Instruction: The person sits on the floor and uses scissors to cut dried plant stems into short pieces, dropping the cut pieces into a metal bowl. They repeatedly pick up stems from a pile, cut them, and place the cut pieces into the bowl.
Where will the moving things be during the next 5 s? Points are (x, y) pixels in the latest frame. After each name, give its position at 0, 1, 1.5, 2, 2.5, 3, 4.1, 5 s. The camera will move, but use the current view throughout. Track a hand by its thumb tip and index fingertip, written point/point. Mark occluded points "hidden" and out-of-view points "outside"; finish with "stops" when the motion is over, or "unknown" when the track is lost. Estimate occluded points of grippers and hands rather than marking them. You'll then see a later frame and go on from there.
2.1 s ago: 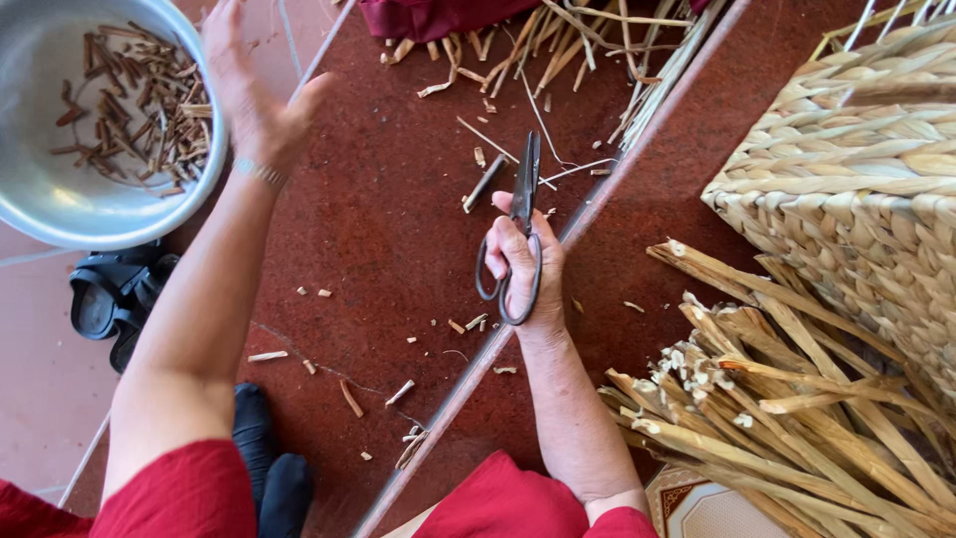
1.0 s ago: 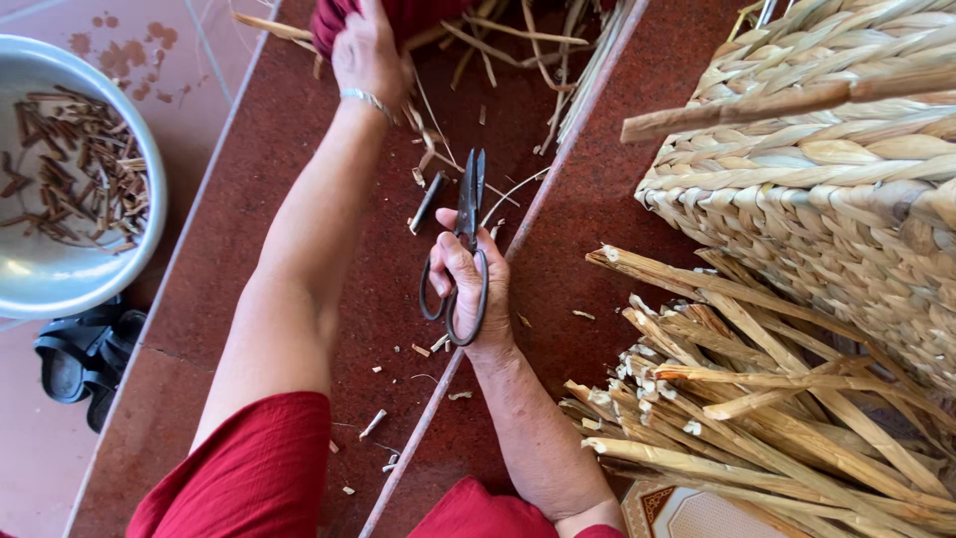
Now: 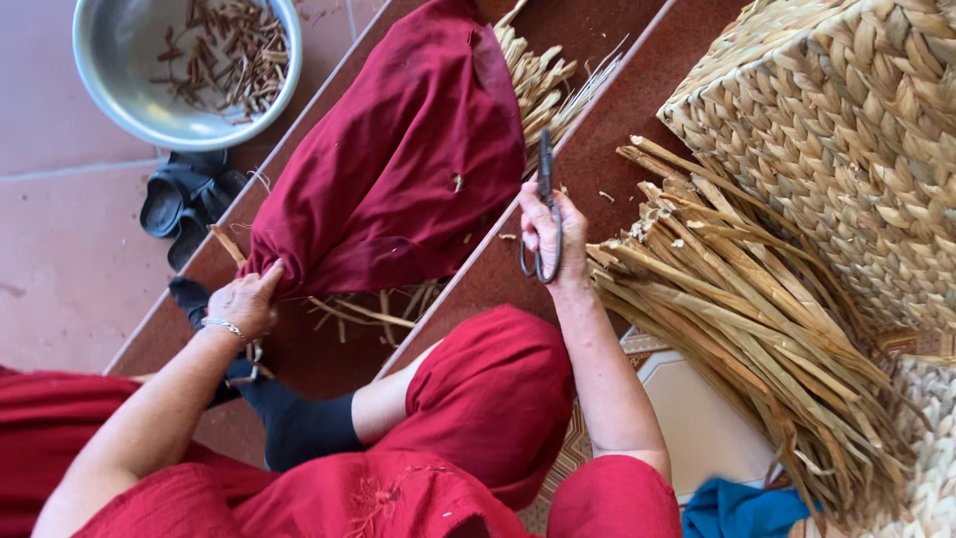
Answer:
black metal scissors: (544, 206) (578, 202) (563, 199) (557, 196) (550, 192) (539, 191) (547, 211) (560, 212)
maroon cloth: (396, 164) (360, 191) (282, 204) (320, 152) (316, 166) (314, 222) (277, 215) (277, 215)
pile of pale dried stems: (493, 142) (409, 188) stops
bunch of dried stems: hidden hidden hidden hidden hidden hidden (358, 152) (374, 179)
left hand: (277, 300)/(288, 257) (435, 220)/(433, 217) (232, 152)/(217, 144) (349, 163)/(325, 132) (334, 62)/(311, 35) (345, 144)/(342, 153) (402, 186)/(389, 181) (371, 145)/(373, 149)
right hand: (526, 195)/(525, 188) (592, 175)/(580, 174) (580, 169)/(569, 168) (561, 173)/(558, 180) (541, 181)/(545, 178) (529, 186)/(538, 180) (543, 224)/(573, 197) (557, 230)/(588, 198)

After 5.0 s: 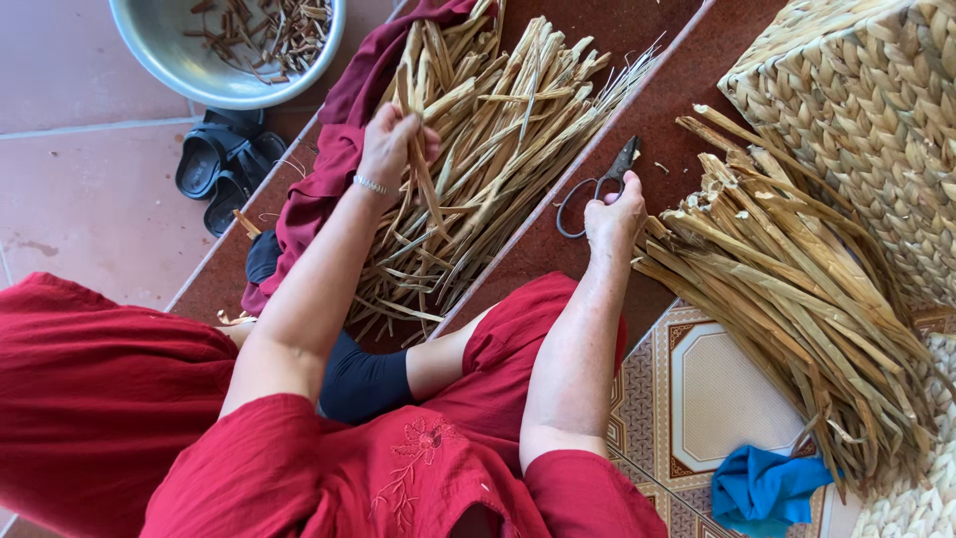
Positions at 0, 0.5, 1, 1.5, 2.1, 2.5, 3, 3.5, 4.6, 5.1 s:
black metal scissors: (606, 182) (610, 178) (603, 184) (603, 184) (606, 170) (609, 170) (497, 218) (459, 250) (497, 224) (524, 201)
bunch of dried stems: (421, 142) (401, 193) (436, 236) (348, 203) (338, 219) (365, 239) (361, 235) (374, 235) (413, 278) (378, 225)
left hand: (421, 106)/(421, 111) (408, 189)/(407, 197) (412, 279)/(420, 274) (296, 141)/(311, 133) (352, 189)/(357, 189) (383, 212)/(392, 216) (384, 206)/(385, 209) (396, 217)/(393, 222) (442, 245)/(454, 238) (426, 190)/(422, 187)
right hand: (598, 201)/(631, 169) (576, 178)/(599, 167) (419, 176)/(420, 179) (385, 274)/(378, 265) (582, 166)/(610, 150) (595, 183)/(630, 174) (515, 213)/(489, 173) (456, 245)/(448, 211) (466, 220)/(478, 206) (509, 183)/(504, 179)

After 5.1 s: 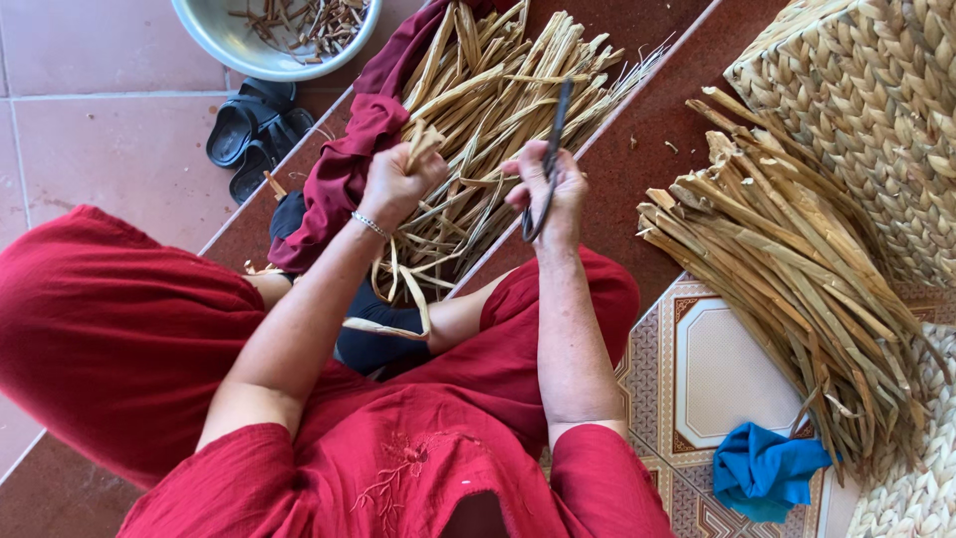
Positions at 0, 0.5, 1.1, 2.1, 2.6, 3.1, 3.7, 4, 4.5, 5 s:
black metal scissors: (548, 161) (588, 128) (562, 119) (490, 164) (605, 146) (598, 139) (570, 129) (580, 132) (564, 127) (517, 135)
bunch of dried stems: (403, 194) (411, 133) (432, 161) (431, 169) (421, 162) (455, 160) (444, 208) (420, 198) (434, 168) (455, 145)
left hand: (451, 162)/(446, 162) (478, 96)/(478, 84) (480, 86)/(475, 88) (457, 127)/(465, 139) (466, 122)/(452, 107) (481, 144)/(473, 134) (471, 208)/(470, 190) (450, 183)/(444, 169) (466, 148)/(458, 134) (487, 120)/(483, 104)
right hand: (532, 152)/(526, 151) (590, 113)/(563, 124) (546, 121)/(532, 126) (477, 165)/(480, 157) (648, 137)/(585, 133) (596, 127)/(573, 137) (541, 124)/(548, 124) (547, 132)/(566, 122) (527, 137)/(545, 117) (487, 150)/(498, 128)

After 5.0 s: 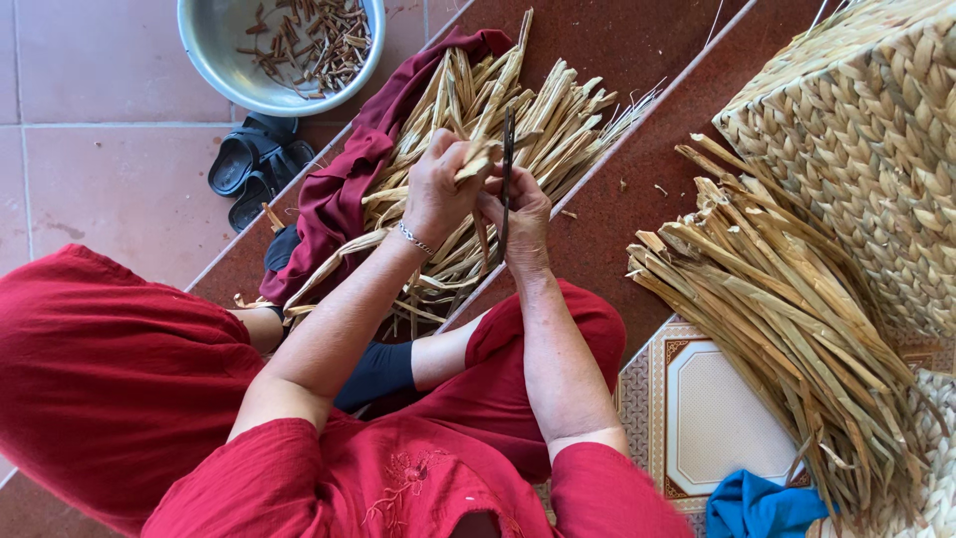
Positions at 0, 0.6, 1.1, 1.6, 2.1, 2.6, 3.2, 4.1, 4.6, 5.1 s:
black metal scissors: (506, 182) (501, 188) (497, 191) (501, 202) (495, 211) (557, 196) (577, 196) (502, 194) (489, 200) (494, 209)
bunch of dried stems: (448, 187) (431, 176) (435, 193) (430, 199) (427, 201) (399, 184) (424, 203) (435, 181) (437, 194) (436, 194)
left hand: (480, 164)/(476, 149) (444, 139)/(451, 137) (453, 164)/(460, 156) (454, 169)/(463, 165) (456, 167)/(457, 173) (436, 164)/(429, 157) (472, 172)/(477, 164) (462, 147)/(465, 138) (460, 165)/(465, 160) (467, 175)/(468, 158)
right hand: (480, 191)/(492, 169) (474, 199)/(479, 179) (472, 200)/(475, 187) (489, 194)/(484, 174) (489, 200)/(476, 191) (581, 181)/(536, 185) (604, 174)/(560, 181) (474, 203)/(478, 186) (461, 206)/(468, 195) (484, 198)/(479, 182)

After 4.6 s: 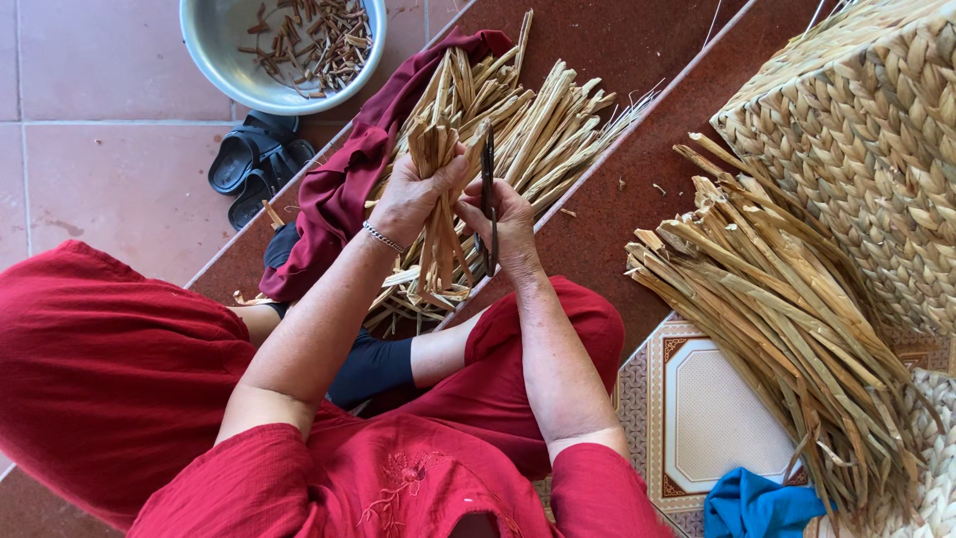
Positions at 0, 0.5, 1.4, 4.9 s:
black metal scissors: (488, 197) (493, 207) (500, 203) (597, 239)
bunch of dried stems: (436, 191) (435, 191) (439, 200) (705, 240)
left hand: (459, 162)/(464, 158) (466, 172)/(467, 155) (471, 191)/(471, 179) (374, 41)/(367, 67)
right hand: (460, 204)/(467, 192) (483, 195)/(478, 180) (498, 191)/(483, 201) (806, 347)/(827, 315)

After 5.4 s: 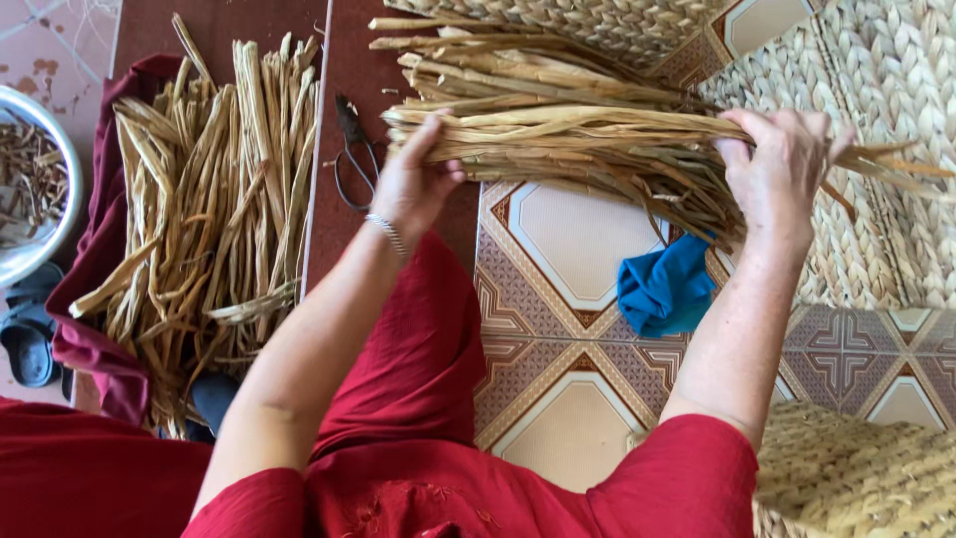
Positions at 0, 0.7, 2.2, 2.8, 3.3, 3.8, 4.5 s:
bunch of dried stems: (597, 134) (597, 132) (559, 127) stops
single thin dried stem: hidden hidden hidden hidden (256, 214) (264, 203) (327, 219)
left hand: (430, 119)/(444, 115) (374, 101)/(368, 93) (423, 78)/(409, 58) (139, 150)/(147, 144) (266, 223)/(251, 218) (268, 214)/(279, 217) (258, 208)/(253, 195)
right hand: (706, 149)/(718, 120) (485, 118)/(498, 77) (496, 116)/(508, 77) (504, 92)/(516, 54) (333, 86)/(323, 90) (275, 153)/(275, 151) (324, 107)/(318, 115)

